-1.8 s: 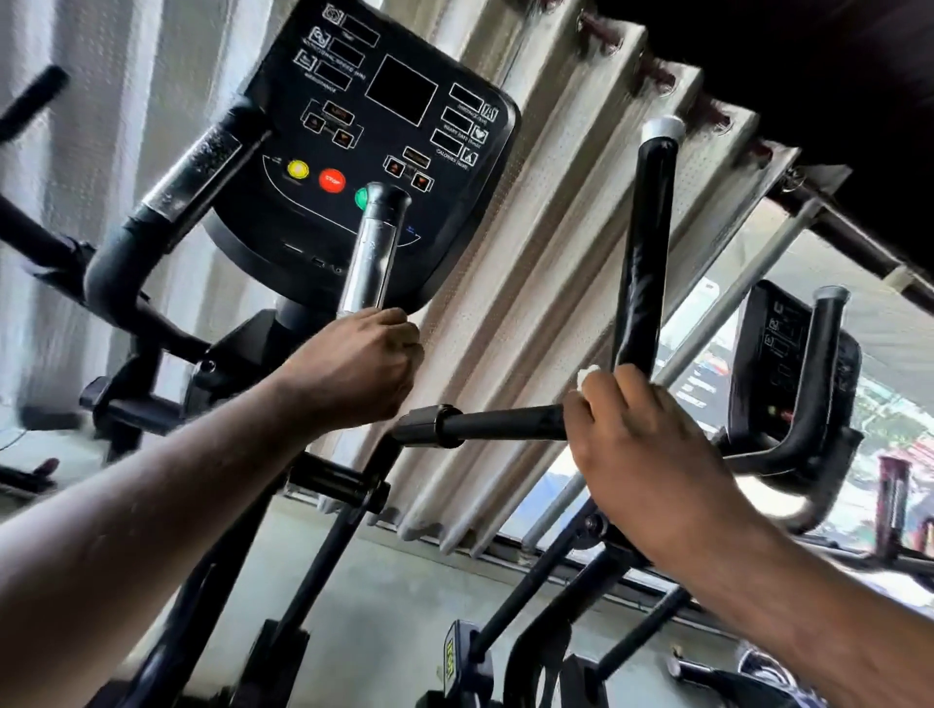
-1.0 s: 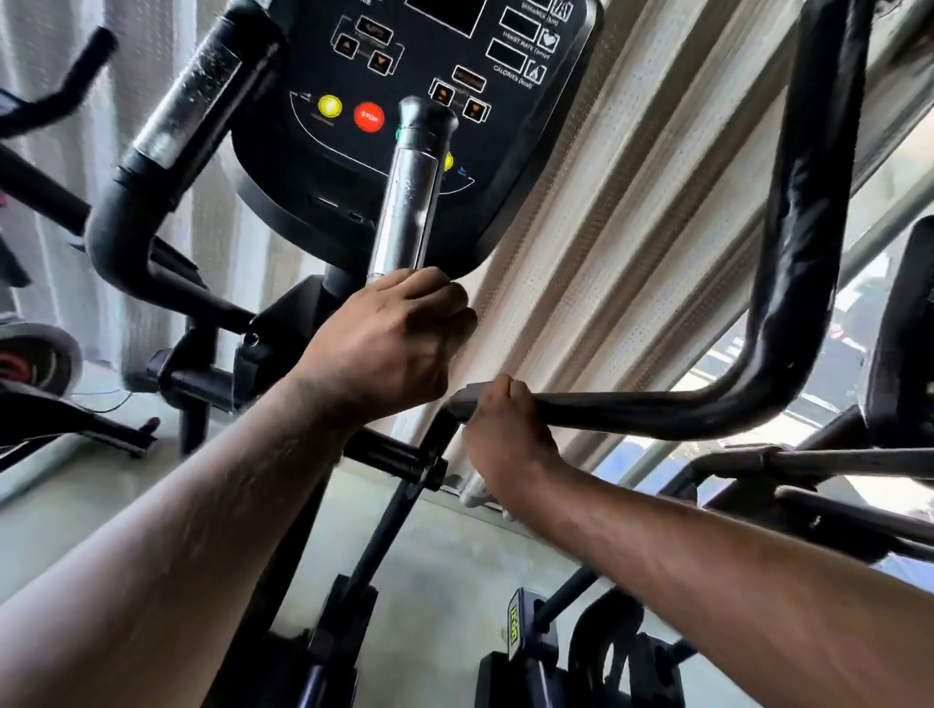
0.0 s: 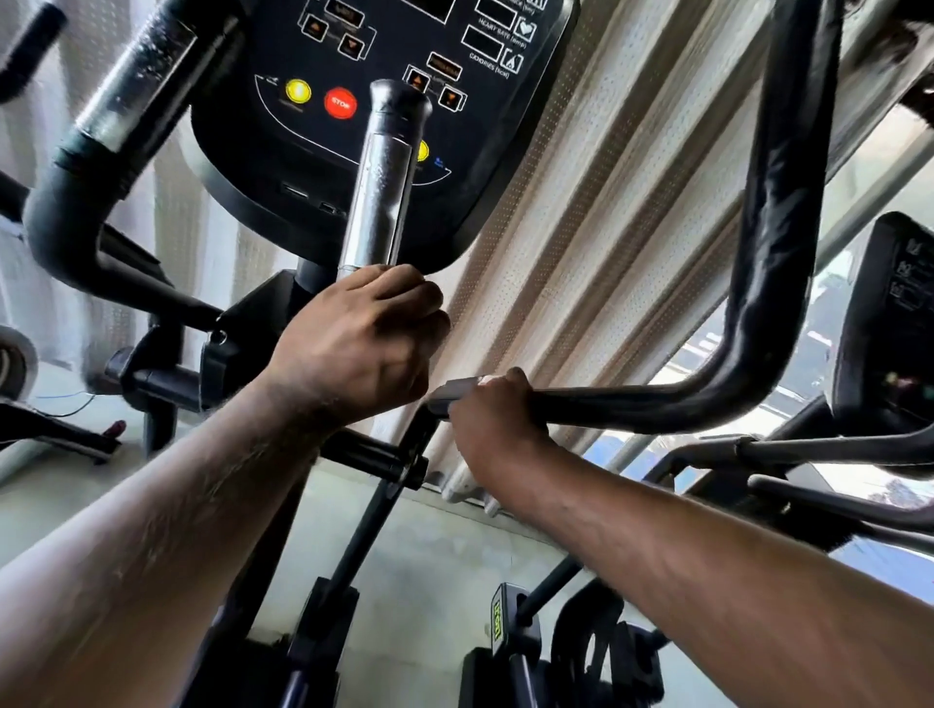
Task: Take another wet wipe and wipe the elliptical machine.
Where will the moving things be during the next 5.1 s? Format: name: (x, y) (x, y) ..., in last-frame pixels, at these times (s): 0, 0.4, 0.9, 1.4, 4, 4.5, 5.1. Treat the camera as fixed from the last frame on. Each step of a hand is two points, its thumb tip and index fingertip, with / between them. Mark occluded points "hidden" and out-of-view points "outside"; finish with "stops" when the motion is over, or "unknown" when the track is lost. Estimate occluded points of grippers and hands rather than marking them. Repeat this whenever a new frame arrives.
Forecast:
white wet wipe: (489, 380) (625, 387) (753, 248) (774, 296) (673, 445) (754, 311) (567, 364)
left hand: (414, 326)/(409, 339) (426, 343)/(422, 347) (550, 321)/(562, 313) (782, 282)/(764, 262) unknown
right hand: (475, 433)/(482, 423) (642, 423)/(681, 462) (885, 258)/(755, 256) (773, 378)/(817, 317) (661, 459)/(682, 418) (851, 386)/(794, 310) (569, 439)/(553, 445)

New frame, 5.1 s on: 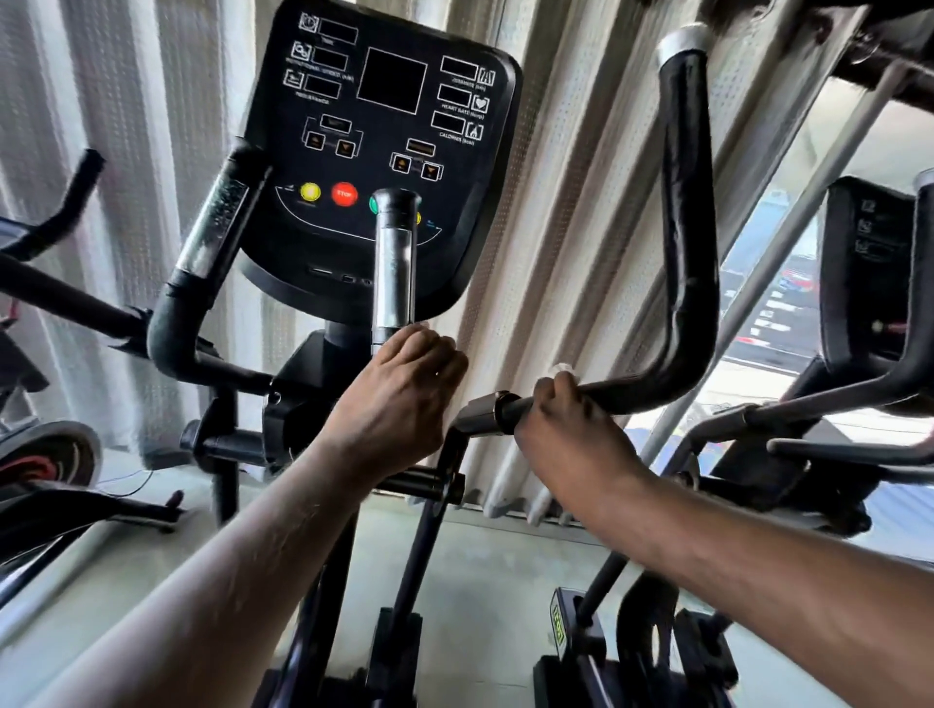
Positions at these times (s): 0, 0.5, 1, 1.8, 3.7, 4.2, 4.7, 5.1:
white wet wipe: (563, 371) hidden hidden (719, 280) hidden hidden (554, 444) (487, 443)
left hand: (432, 399)/(447, 365) (437, 387)/(445, 364) (450, 402)/(464, 371) (613, 263)/(621, 270) unknown
right hand: (575, 431)/(565, 439) (512, 428)/(507, 416) (579, 399)/(591, 418) (744, 299)/(701, 278) unknown

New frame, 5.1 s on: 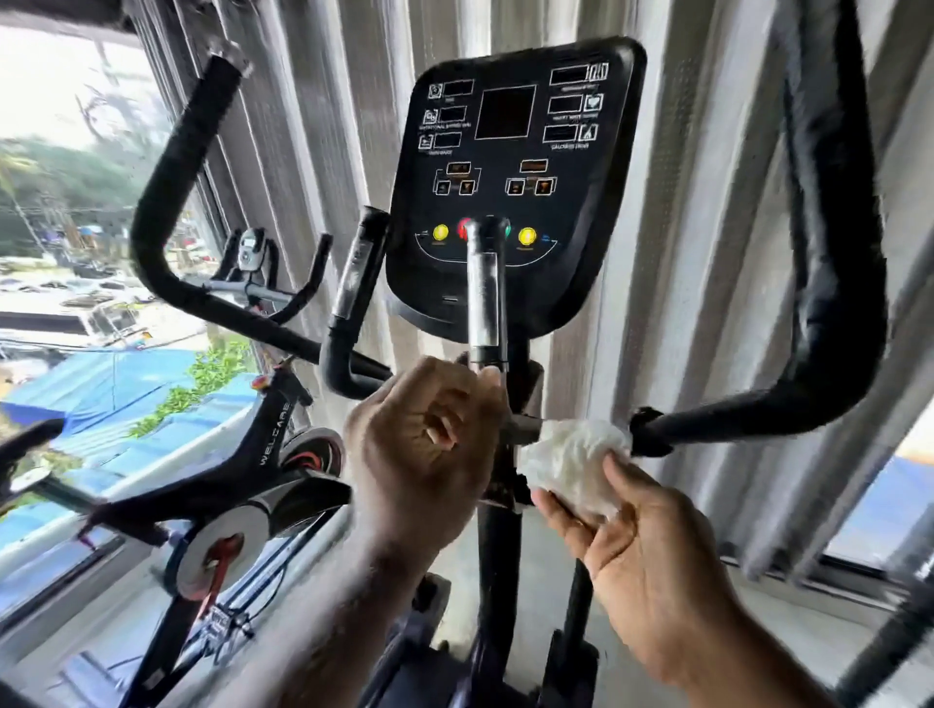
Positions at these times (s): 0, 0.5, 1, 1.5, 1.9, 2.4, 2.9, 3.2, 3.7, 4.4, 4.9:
white wet wipe: (574, 461) (502, 412) (498, 363) (529, 216) (458, 227) (464, 214) (482, 215) (478, 325) (453, 330) (495, 219) (465, 275)
left hand: (492, 372)/(483, 401) (460, 401)/(457, 386) (480, 353)/(463, 351) (447, 270)/(433, 265) (406, 222)/(401, 208) (440, 225)/(415, 231) (467, 212)/(437, 227) (470, 213)/(430, 237) (472, 212)/(420, 245) (462, 196)/(434, 228) (461, 207)/(422, 233)
right hand: (601, 458)/(576, 445) (531, 381)/(508, 378) (498, 366)/(489, 331) (543, 232)/(518, 185) (471, 214)/(449, 225) (478, 193)/(477, 234) (505, 233)/(496, 210) (521, 370)/(475, 337) (489, 335)/(454, 328) (514, 240)/(501, 220) (542, 245)/(474, 272)

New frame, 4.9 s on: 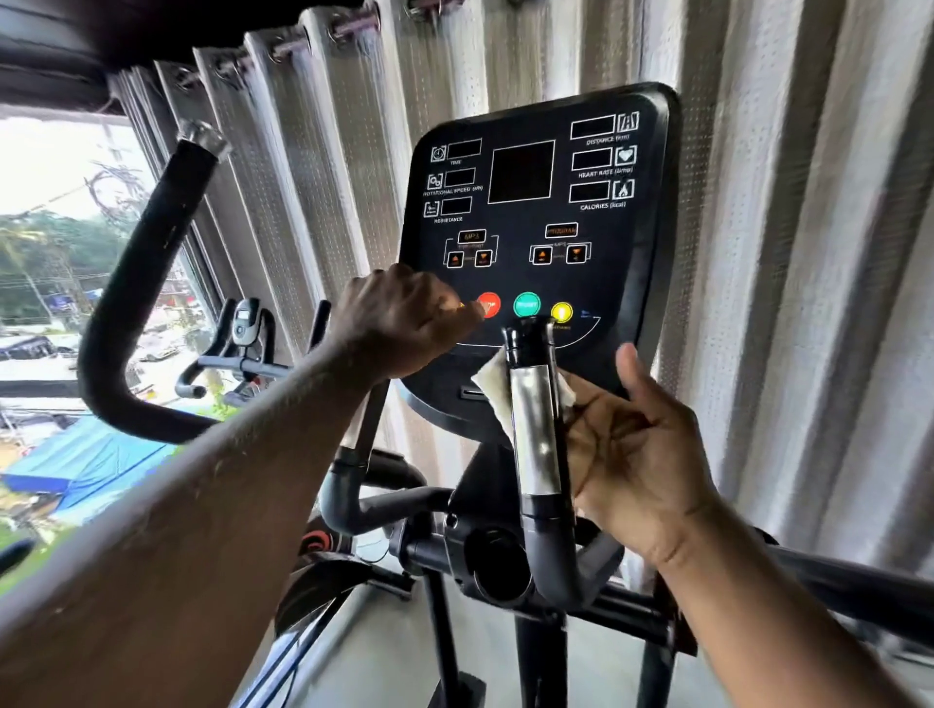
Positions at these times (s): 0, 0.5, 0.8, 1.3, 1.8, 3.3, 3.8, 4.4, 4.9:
white wet wipe: (504, 387) (510, 474) (591, 532) (529, 530) (527, 520) (618, 542) (568, 607) (503, 547) (506, 452)
left hand: (492, 302)/(439, 326) (482, 310)/(423, 328) (500, 328)/(433, 331) (506, 341)/(427, 339) (504, 331)/(425, 340) (519, 363)/(480, 375) (497, 343)/(448, 390) (435, 301)/(418, 326) (428, 301)/(415, 332)
right hand: (605, 347)/(512, 378) (627, 418)/(522, 453) (576, 565)/(568, 518) (551, 592)/(509, 556) (568, 595)/(516, 558) (607, 538)/(609, 528) (581, 633)/(569, 597) (554, 536)/(504, 529) (530, 435)/(494, 436)

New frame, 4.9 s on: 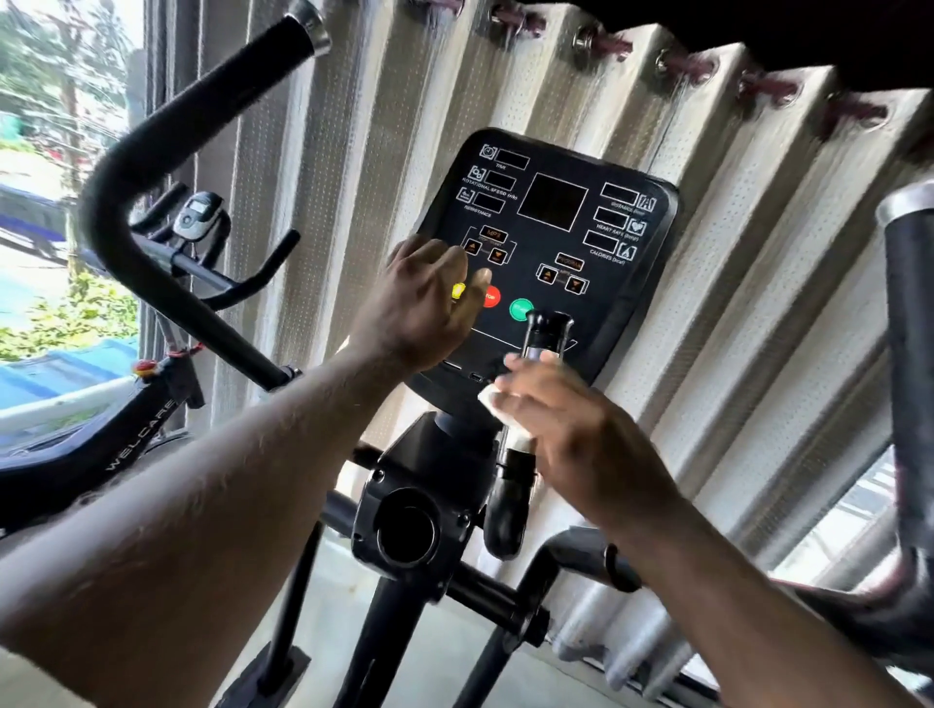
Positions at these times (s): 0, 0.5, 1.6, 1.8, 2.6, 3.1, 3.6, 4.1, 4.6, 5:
white wet wipe: (504, 412) (538, 312) (563, 306) (567, 304) (549, 305) (567, 304) (563, 302) (569, 317) (554, 304) (554, 308)
left hand: (478, 268)/(450, 290) (477, 264)/(450, 293) (481, 278)/(452, 300) (478, 280)/(451, 301) (478, 281)/(450, 303) (467, 282)/(450, 303) (440, 298)/(447, 301) stops
right hand: (533, 402)/(494, 397) (583, 317)/(538, 294) (574, 309)/(566, 302) (577, 310)/(584, 301) (516, 319)/(529, 307) (573, 286)/(545, 309) (557, 292)/(536, 305) (587, 296)/(570, 306) (556, 297)/(536, 306) (566, 322)/(543, 295)

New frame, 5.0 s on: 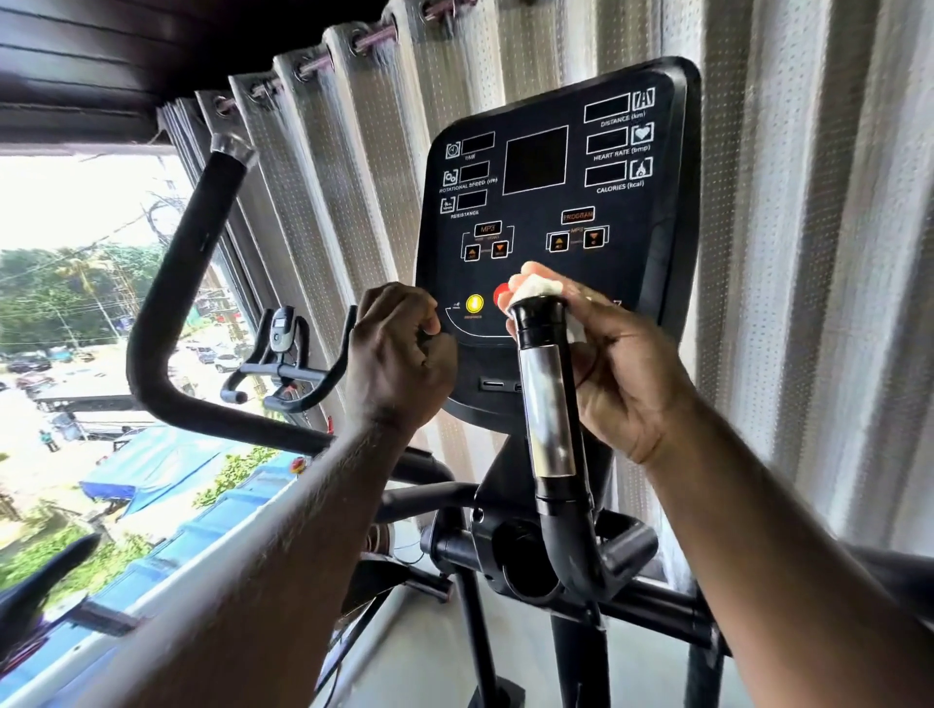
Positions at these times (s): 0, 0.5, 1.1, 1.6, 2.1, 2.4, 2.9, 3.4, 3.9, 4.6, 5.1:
white wet wipe: (540, 289) (524, 445) (516, 415) hidden hidden hidden (536, 287) (545, 290) (592, 402) (643, 521) outside
left hand: (425, 338)/(430, 336) (427, 340)/(430, 342) (422, 335)/(427, 338) (421, 334)/(423, 339) (420, 324)/(422, 336) (419, 324)/(419, 338) (415, 324)/(421, 337) (421, 331)/(424, 342) (448, 321)/(436, 334) (582, 515)/(546, 482) outside
right hand: (560, 299)/(523, 280) (554, 438)/(511, 432) (602, 356)/(507, 434) (544, 543)/(519, 485) (540, 495)/(530, 496) (499, 342)/(530, 351) (523, 273)/(509, 289) (540, 277)/(502, 304) (600, 455)/(540, 529) (652, 520)/(638, 523) outside

